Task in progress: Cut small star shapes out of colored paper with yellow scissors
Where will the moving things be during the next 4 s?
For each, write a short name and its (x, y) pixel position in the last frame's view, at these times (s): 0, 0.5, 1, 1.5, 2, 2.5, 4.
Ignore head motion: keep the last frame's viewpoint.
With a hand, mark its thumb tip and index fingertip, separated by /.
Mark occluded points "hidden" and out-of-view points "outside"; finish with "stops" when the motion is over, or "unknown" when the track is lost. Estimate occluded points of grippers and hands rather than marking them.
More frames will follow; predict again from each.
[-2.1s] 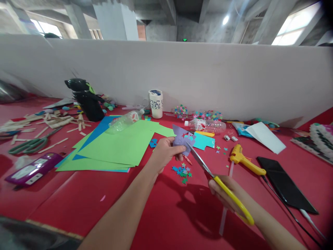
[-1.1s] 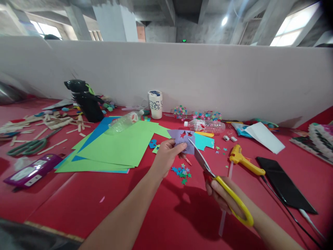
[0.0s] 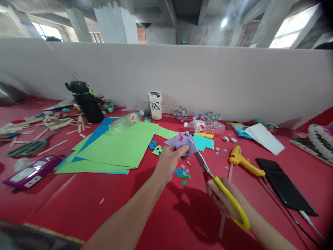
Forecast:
purple paper piece: (183, 141) (183, 136) (183, 135) (182, 131) (185, 132) (190, 135) (188, 136)
left hand: (188, 147)/(189, 149) (182, 142)/(183, 144) (183, 145)/(185, 145) (184, 143)/(183, 145) (183, 144)/(183, 145) (183, 144)/(184, 147) (181, 142)/(180, 147)

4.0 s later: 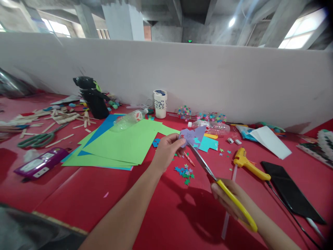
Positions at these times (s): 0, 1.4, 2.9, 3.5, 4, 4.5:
left hand: (187, 141)/(186, 146) (188, 145)/(188, 148) (195, 147)/(195, 149) (190, 144)/(190, 147) (189, 143)/(190, 144) (191, 145)/(193, 146)

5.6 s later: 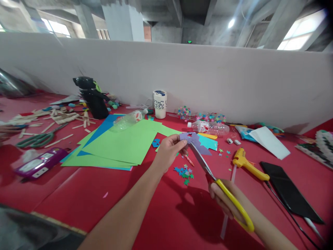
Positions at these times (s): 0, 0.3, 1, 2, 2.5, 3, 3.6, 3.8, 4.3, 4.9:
left hand: (187, 142)/(188, 144) (188, 142)/(189, 144) (187, 142)/(188, 144) (189, 144)/(189, 147) (188, 144)/(189, 147) (189, 147)/(189, 151) (190, 146)/(192, 150) stops

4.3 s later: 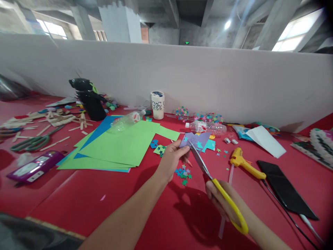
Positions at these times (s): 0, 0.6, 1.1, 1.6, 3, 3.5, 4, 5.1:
purple paper piece: (196, 140) (195, 139) (195, 140) (194, 140) (182, 141) (183, 144) (184, 144) (188, 144)
left hand: (190, 147)/(190, 152) (189, 147)/(190, 150) (190, 147)/(194, 144) (190, 147)/(193, 146) (182, 145)/(185, 146) (182, 146)/(185, 149) (182, 147)/(186, 150) (185, 145)/(183, 148)
right hand: (206, 180)/(212, 198) (205, 180)/(211, 197) (205, 181)/(211, 197) (204, 181)/(210, 196) (207, 185)/(209, 197) (205, 187)/(215, 200) (208, 185)/(213, 198) (210, 183)/(213, 197)

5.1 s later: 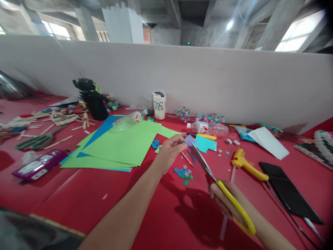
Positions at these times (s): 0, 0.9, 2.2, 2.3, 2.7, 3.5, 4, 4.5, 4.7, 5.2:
purple paper piece: (190, 144) (190, 145) (189, 148) (189, 148) (190, 147) (197, 148) (197, 147) (193, 148) (189, 154) (196, 148)
left hand: (187, 145)/(185, 148) (187, 146)/(186, 148) (184, 148)/(182, 150) (184, 148)/(182, 150) (185, 147)/(184, 150) (191, 147)/(191, 151) (190, 147)/(190, 151) (188, 147)/(188, 151) (186, 150)/(187, 152) (191, 151)/(192, 151)

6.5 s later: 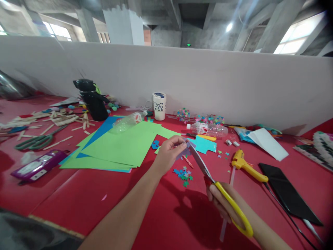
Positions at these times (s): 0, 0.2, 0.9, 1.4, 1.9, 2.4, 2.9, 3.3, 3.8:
purple paper piece: (186, 149) (186, 148) (182, 150) (185, 149) (185, 149) (184, 150) (182, 153) (182, 153) (187, 156)

